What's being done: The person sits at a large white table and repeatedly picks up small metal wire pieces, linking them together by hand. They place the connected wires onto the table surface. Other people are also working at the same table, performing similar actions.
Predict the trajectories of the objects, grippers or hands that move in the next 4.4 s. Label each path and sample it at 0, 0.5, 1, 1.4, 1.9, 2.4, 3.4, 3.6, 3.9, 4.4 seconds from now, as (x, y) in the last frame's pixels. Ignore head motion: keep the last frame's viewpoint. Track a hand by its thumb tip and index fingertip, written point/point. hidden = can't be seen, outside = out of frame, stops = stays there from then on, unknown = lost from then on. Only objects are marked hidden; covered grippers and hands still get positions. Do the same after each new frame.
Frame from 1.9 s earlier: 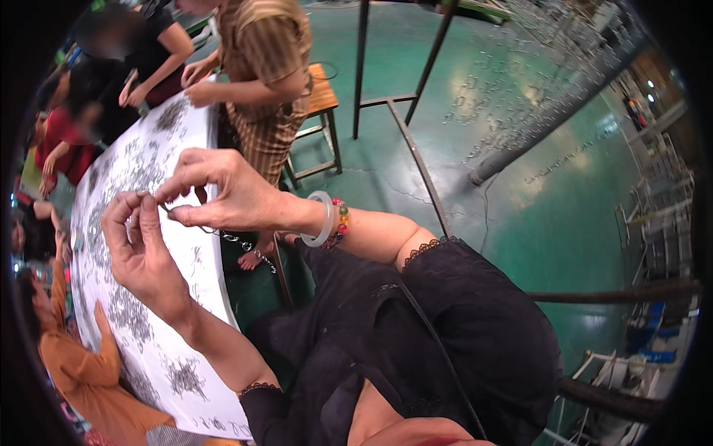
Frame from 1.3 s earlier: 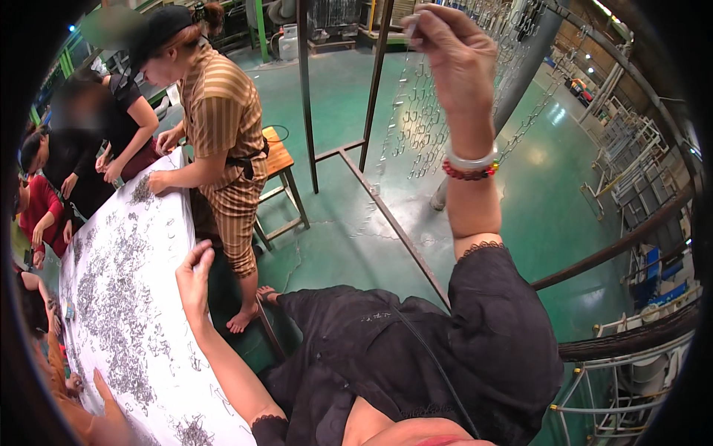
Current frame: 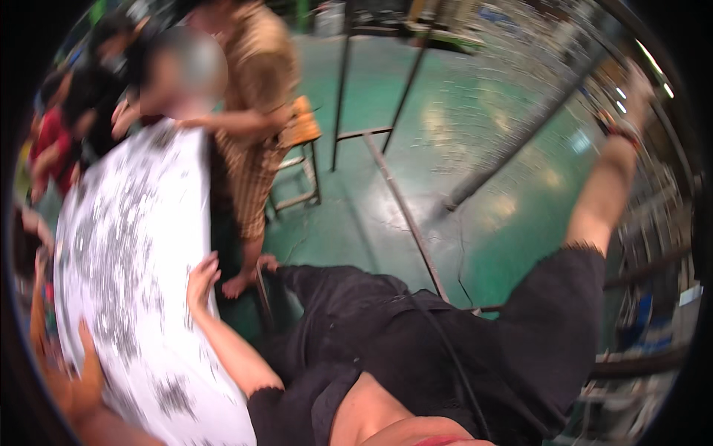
metal wire clip: hidden hidden hidden hidden hidden hidden (173, 281) (174, 278) (182, 295) (182, 309)
thin wire S-hook: hidden hidden hidden hidden (177, 331) (177, 322) (190, 323) (184, 315) hidden hidden
left hand: (214, 263)/(213, 254) (205, 321)/(204, 325) (184, 352)/(186, 353) (170, 367)/(166, 368) (183, 336)/(182, 333) (178, 326)/(177, 322) (187, 328)/(187, 327) (187, 320)/(185, 320) (193, 306)/(190, 305) (200, 319)/(191, 316)
right hand: (627, 77)/(628, 75) (242, 112)/(240, 96) (179, 281)/(172, 284) (167, 282)/(159, 282) (192, 314)/(187, 316) (203, 310)/(202, 317) (174, 277)/(171, 280) (174, 280)/(171, 280) (184, 292)/(172, 296) (176, 303)/(173, 302)

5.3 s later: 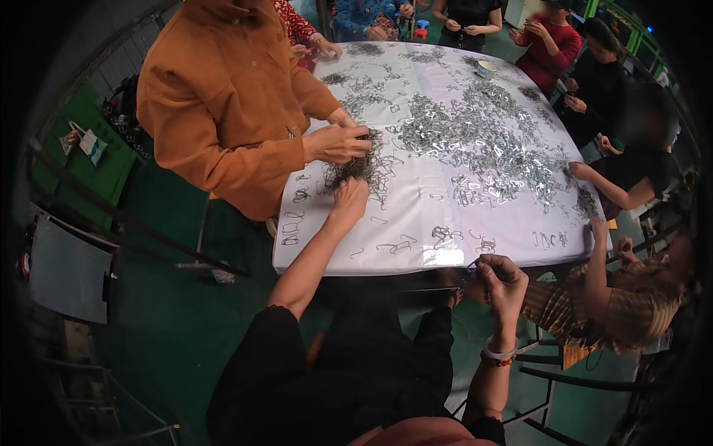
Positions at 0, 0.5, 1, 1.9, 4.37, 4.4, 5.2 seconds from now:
chain of metal hooks and clips: (472, 268) (474, 280) (478, 278) (460, 287) (481, 283) (481, 284) (477, 288)
left hand: (358, 193)/(356, 190) (469, 278)/(472, 272) (477, 274)/(477, 269) (464, 280)/(464, 274) (481, 278)/(481, 276) (479, 278)/(479, 276) (471, 288)/(472, 283)
right hand: (483, 263)/(482, 257) (479, 282)/(481, 276) (507, 268)/(508, 258) (510, 196)/(508, 191) (519, 263)/(521, 252) (523, 256)/(523, 246) (506, 233)/(503, 229)

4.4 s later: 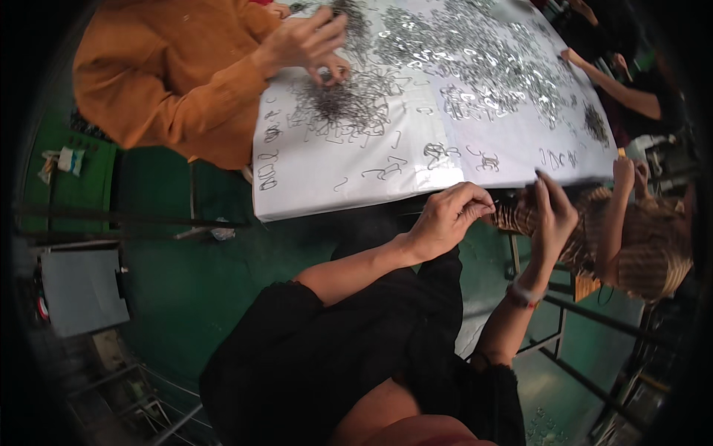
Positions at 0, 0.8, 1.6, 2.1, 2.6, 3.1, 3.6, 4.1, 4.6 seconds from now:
chain of metal hooks and clips: (489, 214) (484, 218) (473, 212) (463, 221) (483, 207) (477, 211) (479, 202) (470, 211) (470, 212)
metal wire clip: hidden (510, 157) (496, 208) (483, 214) hidden hidden hidden hidden hidden
metal wire clip: hidden hidden hidden hidden hidden (484, 121) (490, 191) (495, 198) (489, 200)
left hand: (487, 207)/(486, 204) (478, 218)/(478, 212) (408, 155)/(410, 147) (451, 176)/(453, 166) (479, 204)/(479, 198) (469, 211)/(467, 207) (474, 204)/(472, 198) (431, 160)/(426, 141) (446, 159)/(442, 153)
right hand: (537, 182)/(536, 171) (515, 154)/(511, 149) (507, 207)/(508, 196) (493, 215)/(495, 204) (483, 216)/(489, 205) (479, 120)/(483, 118) (495, 187)/(495, 184) (497, 205)/(500, 201) (492, 210)/(494, 208)

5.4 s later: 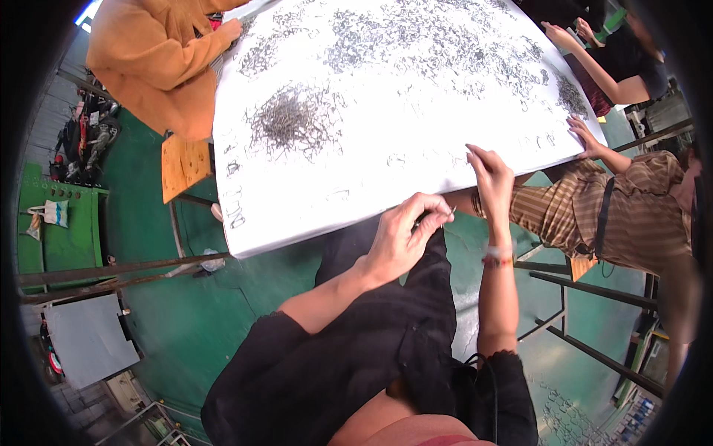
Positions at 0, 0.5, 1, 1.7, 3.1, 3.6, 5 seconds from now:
chain of metal hooks and clips: (451, 214) (449, 217) (459, 224) (441, 229) (463, 244) (457, 254) (453, 256)
metal wire clip: hidden (470, 110) (466, 219) (467, 220) (490, 234) hidden hidden
left hand: (442, 214)/(442, 210) (435, 221)/(437, 217) (451, 228)/(445, 221) (331, 142)/(324, 141) (337, 135)/(338, 129) (336, 110)/(332, 108) (334, 147)/(338, 139)
right hand: (472, 156)/(472, 145) (473, 113)/(473, 111) (476, 223)/(474, 220) (473, 223)/(473, 221) (495, 238)/(496, 236) (500, 246)/(500, 244) (502, 247)/(500, 244)

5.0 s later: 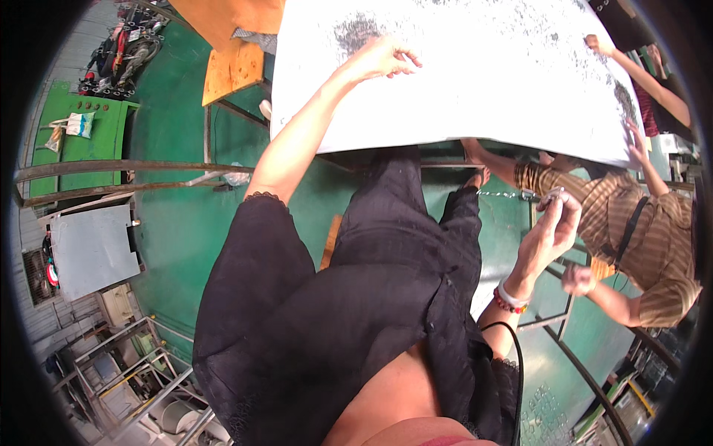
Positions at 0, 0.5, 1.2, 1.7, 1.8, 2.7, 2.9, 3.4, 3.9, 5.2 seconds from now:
chain of metal hooks and clips: (513, 195) (506, 194) (535, 163) (518, 173) (516, 167) (510, 180) (525, 172) (520, 179) (511, 188) (510, 189)
metal wire clip: hidden hidden hidden (508, 74) (508, 79) (548, 96) (539, 140) (558, 171) (553, 181) (543, 181)
left hand: (412, 70)/(416, 64) (437, 103)/(439, 97) (523, 163)/(524, 158) (510, 178)/(513, 172) (507, 176)/(510, 170) (525, 184)/(529, 178) (529, 177)/(529, 169) (509, 162)/(509, 133) (384, 77)/(379, 71) (387, 82)/(385, 78)
right hand: (559, 200)/(558, 196) (548, 192)/(549, 188) (546, 176)/(545, 162) (505, 78)/(508, 74) (508, 83)/(511, 82) (545, 86)/(543, 89) (542, 148)/(541, 149) (557, 179)/(558, 180) (551, 190)/(553, 192) (540, 189)/(543, 191)

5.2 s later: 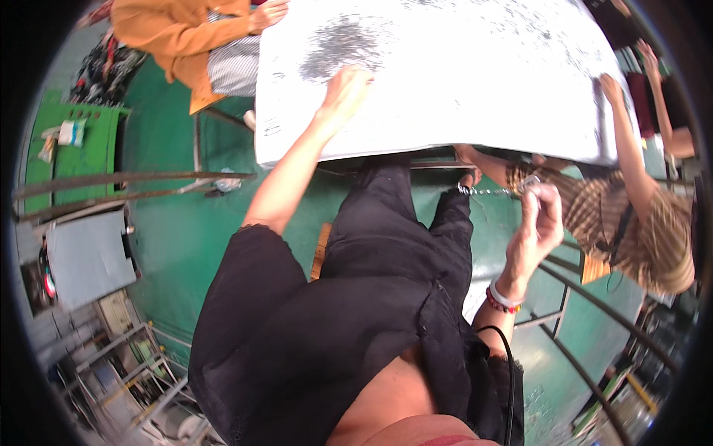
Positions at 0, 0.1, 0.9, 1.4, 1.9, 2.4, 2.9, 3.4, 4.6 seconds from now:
chain of metal hooks and clips: (495, 192) (495, 189) (488, 180) (516, 178) (517, 154) (474, 166) (483, 171) (518, 159) (536, 153)
metal wire clip: hidden hidden hidden (502, 87) (534, 144) (532, 150) (530, 147) hidden hidden
left hand: (369, 84)/(368, 80) (371, 87)/(370, 82) (507, 163)/(507, 157) (514, 177)/(518, 171) (520, 161)/(518, 154) (382, 86)/(383, 79) (395, 81)/(396, 62) (525, 149)/(522, 140) (530, 155)/(532, 148)
right hand: (526, 191)/(529, 193) (524, 187)/(526, 190) (499, 180)/(502, 184) (503, 88)/(503, 86) (537, 149)/(540, 147) (529, 160)/(537, 158) (527, 160)/(537, 157) (516, 165)/(522, 168) (557, 142)/(561, 117)

